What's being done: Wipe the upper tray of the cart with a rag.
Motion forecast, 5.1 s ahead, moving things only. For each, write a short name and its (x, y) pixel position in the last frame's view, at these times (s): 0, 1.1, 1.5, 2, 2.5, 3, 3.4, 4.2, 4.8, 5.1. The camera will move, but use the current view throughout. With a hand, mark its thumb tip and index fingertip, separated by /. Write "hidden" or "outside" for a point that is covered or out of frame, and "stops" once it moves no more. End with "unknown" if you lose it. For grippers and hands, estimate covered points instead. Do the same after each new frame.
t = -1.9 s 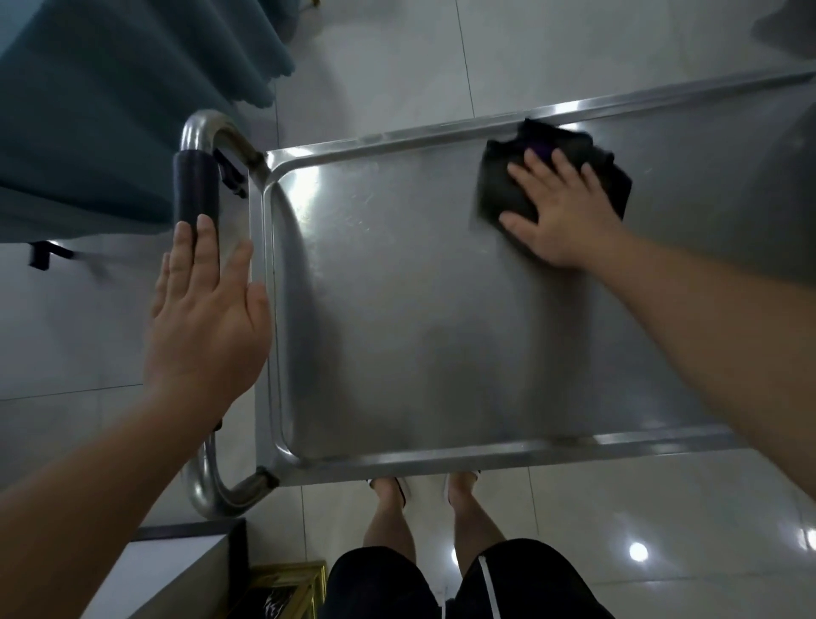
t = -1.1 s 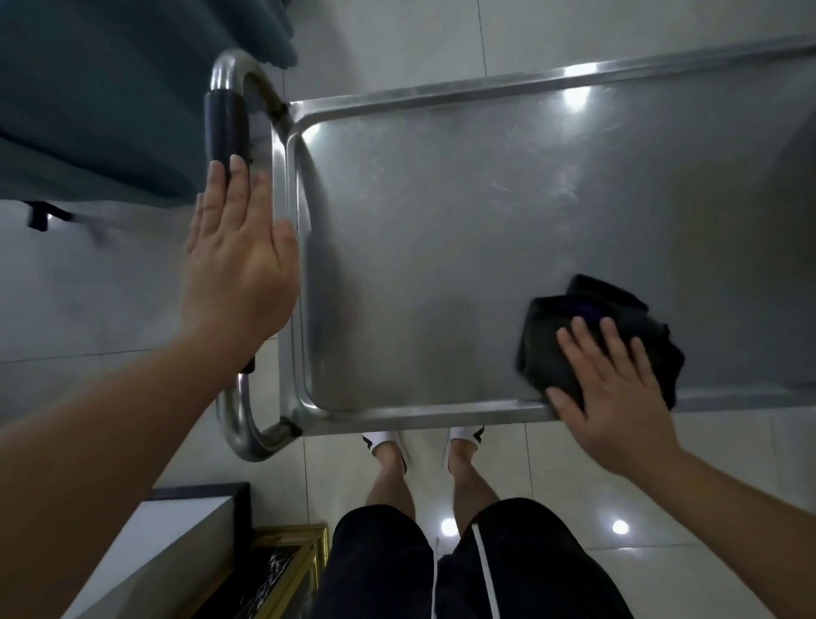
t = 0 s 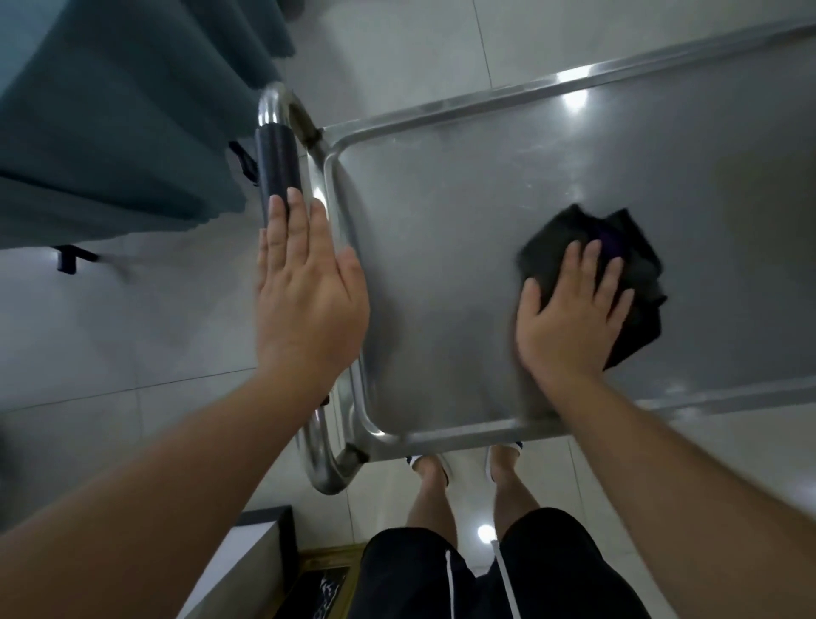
black rag with purple patch: (594, 281) (425, 237) (478, 181) (521, 125) (376, 210) (464, 341) (563, 353) (778, 316) outside outside
left hand: (341, 244)/(305, 194) (337, 250)/(305, 197) (338, 250)/(308, 198) (338, 249)/(308, 198) (339, 249)/(305, 199) (354, 248)/(319, 194) (401, 300)/(404, 243) (593, 305)/(565, 260) (613, 288)/(581, 252) (584, 266)/(547, 233)
right hand: (532, 286)/(577, 252) (375, 249)/(406, 209) (450, 230)/(446, 181) (462, 127)/(509, 100) (335, 255)/(330, 206) (435, 395)/(429, 341) (526, 398)/(528, 344) (728, 353)/(735, 303) outside outside

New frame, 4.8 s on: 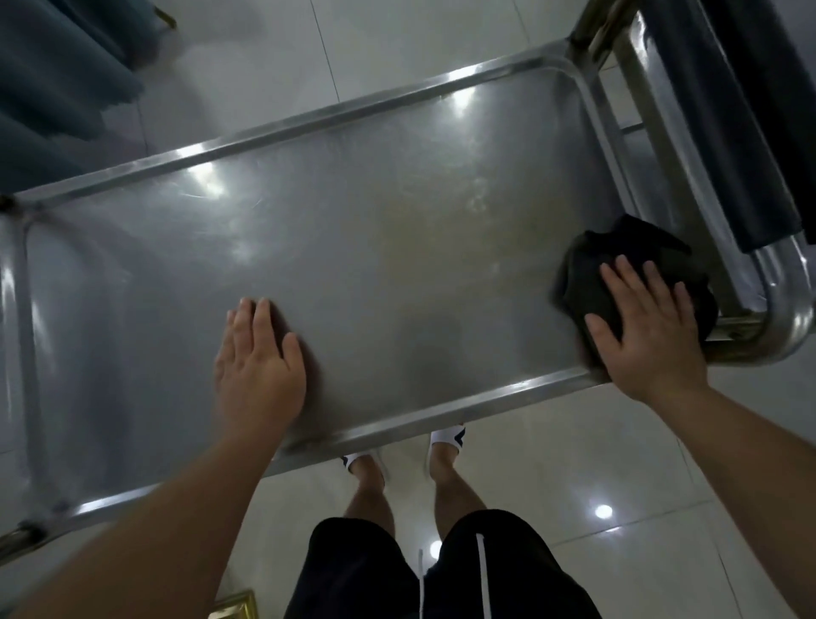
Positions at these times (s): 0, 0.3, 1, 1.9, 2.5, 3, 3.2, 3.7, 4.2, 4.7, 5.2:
black rag with purple patch: (636, 283) (548, 316) (510, 230) (410, 189) (341, 173) (400, 110) (493, 90) (586, 160) (595, 323) (395, 276) (385, 154)
left hand: (283, 334)/(256, 301) (259, 315)/(228, 285) (259, 322)/(229, 286) (265, 323)/(232, 287) stops
right hand: (595, 313)/(611, 268) (503, 342)/(527, 297) (472, 271)/(481, 218) (386, 239)/(378, 187) (294, 201)/(313, 152) (373, 158)/(365, 106) (452, 126)/(465, 73) (541, 179)/(569, 134) (546, 345)/(586, 297) (373, 329)/(361, 268) (344, 188)/(363, 141)

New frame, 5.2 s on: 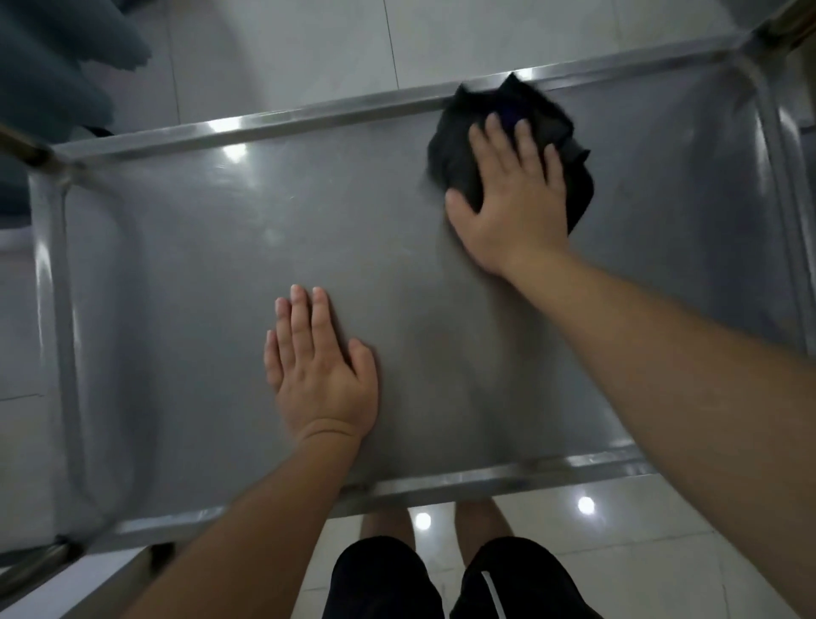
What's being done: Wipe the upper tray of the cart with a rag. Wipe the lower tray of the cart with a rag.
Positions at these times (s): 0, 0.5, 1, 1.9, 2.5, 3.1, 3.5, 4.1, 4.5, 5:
black rag with purple patch: (510, 153) (434, 384) (414, 457) outside (269, 607) (270, 466) (228, 414) (251, 423) (361, 381) (231, 394)
left hand: (348, 342)/(308, 294) (330, 344)/(306, 289) (274, 420)/(273, 370) outside outside (199, 510)/(166, 488) (192, 462)/(185, 454) (180, 461)/(190, 475) stops
right hand: (454, 190)/(480, 131) (389, 441)/(398, 369) (383, 507)/(366, 445) outside outside/(268, 592) (294, 489)/(277, 463) (243, 420)/(239, 401) (232, 458)/(225, 420) (324, 393)/(342, 355) (205, 421)/(196, 387)

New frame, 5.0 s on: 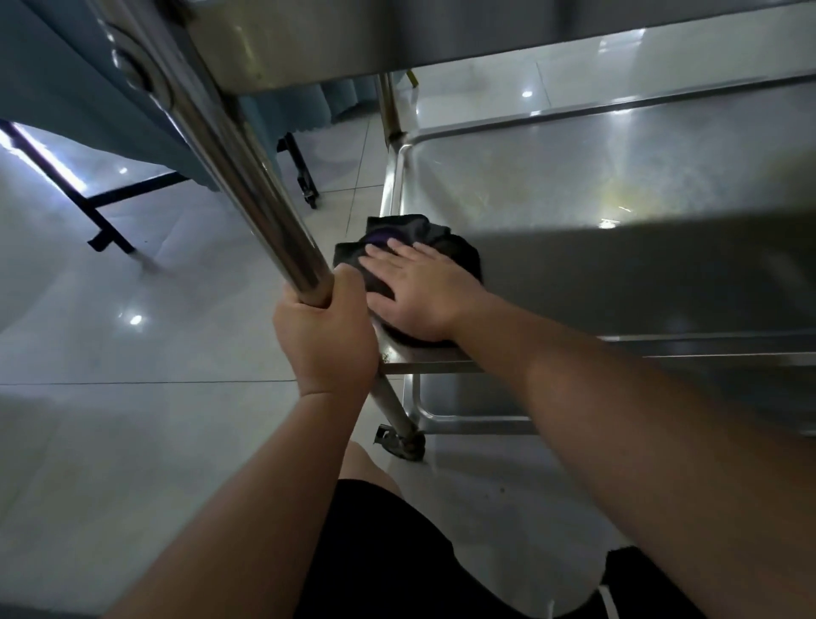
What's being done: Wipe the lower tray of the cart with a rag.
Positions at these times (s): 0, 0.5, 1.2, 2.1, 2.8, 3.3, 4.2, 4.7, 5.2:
black rag with purple patch: (411, 265) (490, 229) (441, 307) (701, 314) outside outside outside outside outside
left hand: (345, 274)/(340, 306) (343, 277)/(332, 313) (340, 275)/(344, 296) (574, 403)/(552, 340) (784, 401)/(795, 303) (814, 406)/outside outside outside outside/(788, 274)
right hand: (366, 290)/(364, 251) (438, 235)/(456, 206) (391, 358)/(387, 308) (657, 366)/(629, 313) outside outside outside outside outside

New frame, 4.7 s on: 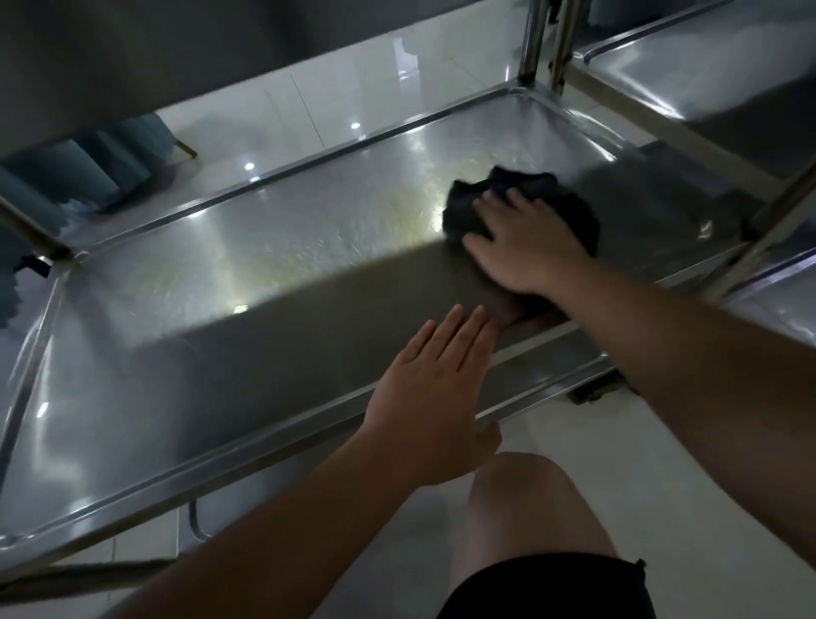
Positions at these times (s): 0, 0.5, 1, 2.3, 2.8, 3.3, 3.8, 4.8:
black rag with purple patch: (520, 221) (599, 208) (427, 261) (227, 344) (467, 268) (359, 310) (139, 404) (203, 409)
left hand: (503, 415)/(492, 313) (392, 403)/(368, 327) (309, 406)/(288, 344) (119, 438)/(89, 398) (128, 438)/(116, 403) (145, 431)/(108, 398) (42, 466)/(24, 436) (122, 464)/(118, 404)
right hand: (467, 233)/(477, 198) (531, 209)/(565, 182) (370, 279)/(394, 239) (159, 375)/(191, 324) (411, 289)/(436, 250) (289, 324)/(330, 281) (79, 471)/(95, 405) (150, 499)/(161, 403)

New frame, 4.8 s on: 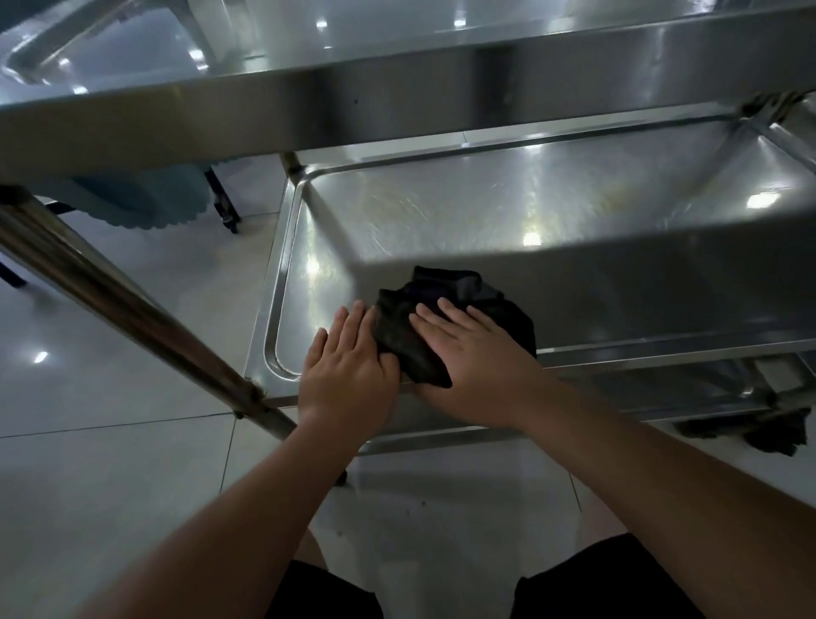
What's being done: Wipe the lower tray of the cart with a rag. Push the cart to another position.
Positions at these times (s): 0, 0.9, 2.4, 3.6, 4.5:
black rag with purple patch: (453, 322) (484, 438) outside outside outside
left hand: (380, 345)/(370, 299) (273, 471)/(277, 421) unknown
right hand: (407, 377)/(409, 308) (545, 457)/(465, 419) outside outside outside

